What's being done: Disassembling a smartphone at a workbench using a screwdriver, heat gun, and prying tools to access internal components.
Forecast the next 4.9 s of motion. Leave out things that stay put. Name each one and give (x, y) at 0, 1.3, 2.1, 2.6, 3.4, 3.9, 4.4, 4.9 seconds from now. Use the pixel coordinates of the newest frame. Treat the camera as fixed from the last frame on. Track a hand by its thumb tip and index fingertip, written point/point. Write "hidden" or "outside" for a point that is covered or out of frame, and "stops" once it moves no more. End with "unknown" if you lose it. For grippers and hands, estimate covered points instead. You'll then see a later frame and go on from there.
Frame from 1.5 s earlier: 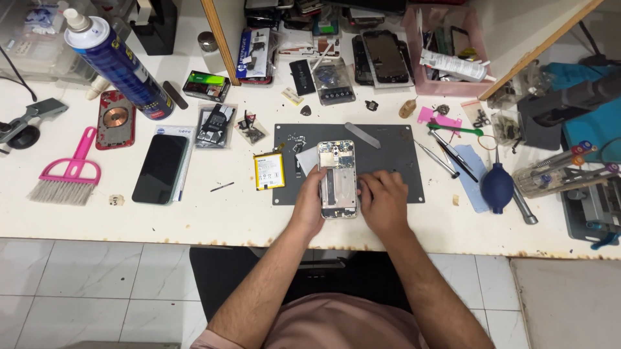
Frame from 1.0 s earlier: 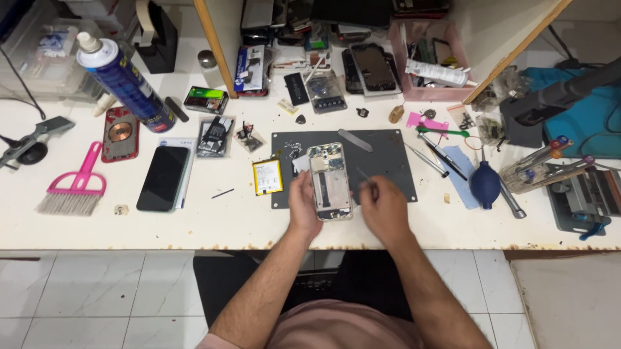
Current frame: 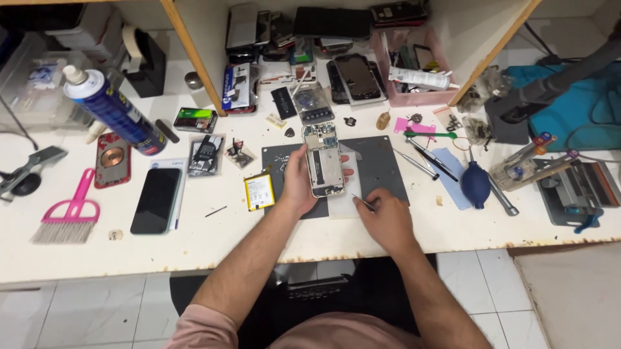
opened smartphone frame: (323, 159) (302, 152) (324, 152) (328, 158) (326, 158) (327, 156) (330, 159) (324, 154)
phone motherboard: (320, 137) (297, 130) (325, 132) (329, 138) (326, 137) (328, 136) (331, 139) (324, 132)
small thin metal blade: (363, 202) (331, 189) stops
left hand: (304, 147)/(335, 148) (275, 140)/(315, 139) (323, 141)/(332, 151) (320, 154)/(329, 157) (323, 147)/(331, 154) (326, 136)/(339, 143) (322, 138)/(338, 146) (313, 128)/(337, 148)
right hand: (357, 203)/(369, 203) (349, 168)/(344, 149) (332, 149)/(336, 130) (338, 146)/(345, 125) (337, 148)/(338, 132) (337, 145)/(340, 134) (338, 146)/(346, 139) (338, 145)/(347, 122)

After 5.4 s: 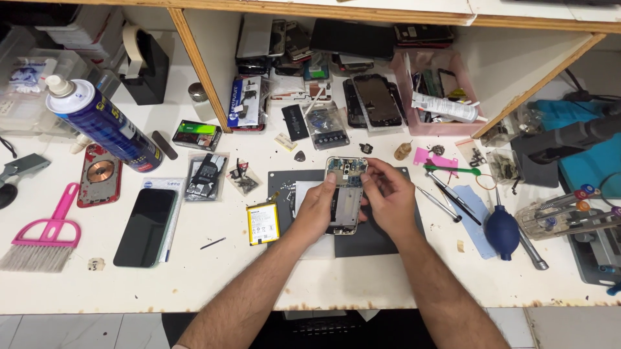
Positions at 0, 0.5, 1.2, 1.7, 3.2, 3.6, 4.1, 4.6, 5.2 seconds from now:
opened smartphone frame: (344, 196) (340, 192) (327, 185) (337, 191) stops
phone motherboard: (346, 172) (340, 169) (324, 161) (338, 167) (341, 170) (336, 166) stops
flat metal pry tool: (369, 186) (369, 186) (369, 186) (362, 186) (367, 155) (376, 170) (374, 176) stops
left hand: (337, 174)/(366, 199) (330, 171)/(357, 192) (319, 170)/(351, 183) (329, 179)/(358, 194) (334, 190)/(357, 202) (330, 183)/(357, 191) (326, 179)/(355, 187) (333, 179)/(353, 184) (333, 178)/(355, 184)
right hand: (364, 179)/(365, 162) (383, 163)/(389, 147) (391, 199)/(389, 186) (369, 193)/(369, 183) (385, 174)/(384, 162) (373, 173)/(373, 165) (360, 178)/(365, 169) stops

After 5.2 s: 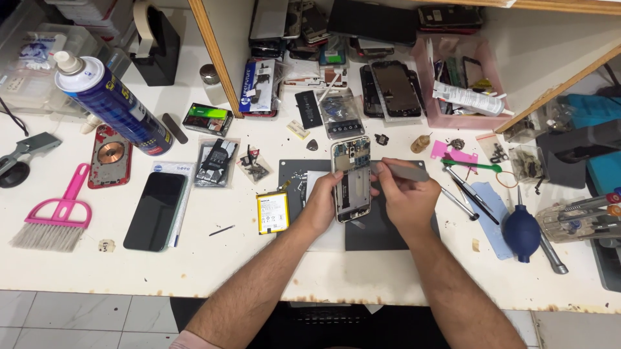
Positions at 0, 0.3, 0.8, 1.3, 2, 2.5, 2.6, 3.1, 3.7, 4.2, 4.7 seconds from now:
phone motherboard: (350, 155) (350, 154) (349, 154) (349, 155) (348, 153) (348, 153) (348, 153) (350, 155) (357, 162) stops
flat metal pry tool: (401, 171) (401, 170) (401, 173) (403, 172) (401, 167) (398, 164) (398, 164) (419, 164) (392, 174) (398, 170) (397, 170)
left hand: (347, 169)/(370, 176) (341, 171)/(367, 177) (339, 171)/(368, 179) (338, 168)/(371, 180) (331, 162)/(369, 174) (332, 160)/(369, 178) (333, 160)/(368, 177) (334, 161)/(370, 181) (348, 164)/(359, 165) (346, 166)/(370, 179) (344, 164)/(371, 183)
right hand: (373, 168)/(377, 162) (371, 167)/(375, 161) (371, 167)/(373, 163) (374, 165)/(376, 161) (378, 165)/(378, 159) (382, 160)/(380, 155) (382, 160)/(380, 155) (415, 151)/(396, 156) (365, 182)/(378, 149) (370, 183)/(382, 154) (368, 183)/(381, 154)

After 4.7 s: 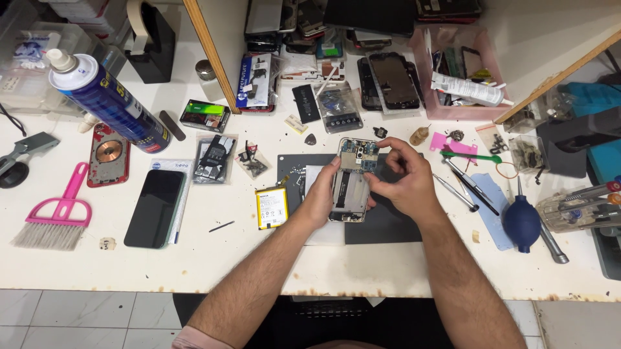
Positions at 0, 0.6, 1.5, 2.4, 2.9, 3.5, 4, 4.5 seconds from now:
left hand: (342, 159)/(369, 176) (357, 154)/(365, 169) (357, 163)/(379, 180) (355, 158)/(369, 177) (349, 162)/(371, 186) (348, 161)/(373, 184) (345, 160)/(372, 188) (340, 158)/(371, 186)
right hand: (366, 177)/(379, 148) (369, 164)/(376, 146) (369, 161)/(379, 145) (366, 176)/(374, 144) (366, 179)/(375, 148) stops

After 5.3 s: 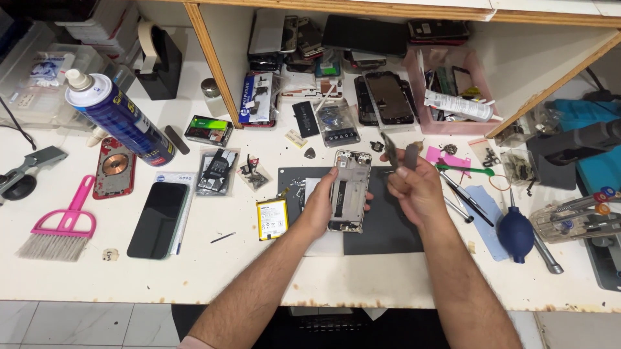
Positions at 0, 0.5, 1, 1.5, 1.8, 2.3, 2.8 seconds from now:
phone motherboard: (391, 151) (408, 148) (404, 150) (408, 153) (406, 153) stops
flat metal pry tool: (410, 158) (406, 175) (406, 173) (408, 175) (408, 175) (411, 158) (411, 155)
left hand: (337, 168)/(366, 185) (336, 167)/(364, 183) (336, 167)/(365, 183) (349, 182)/(368, 190) (349, 187)/(368, 191) (348, 184)/(368, 192) (337, 172)/(367, 184)
right hand: (394, 170)/(390, 153) (428, 161)/(385, 156) (417, 170)/(385, 154) (414, 176)/(387, 152) (413, 177)/(387, 152) (407, 178)/(384, 151) (403, 176)/(385, 153)

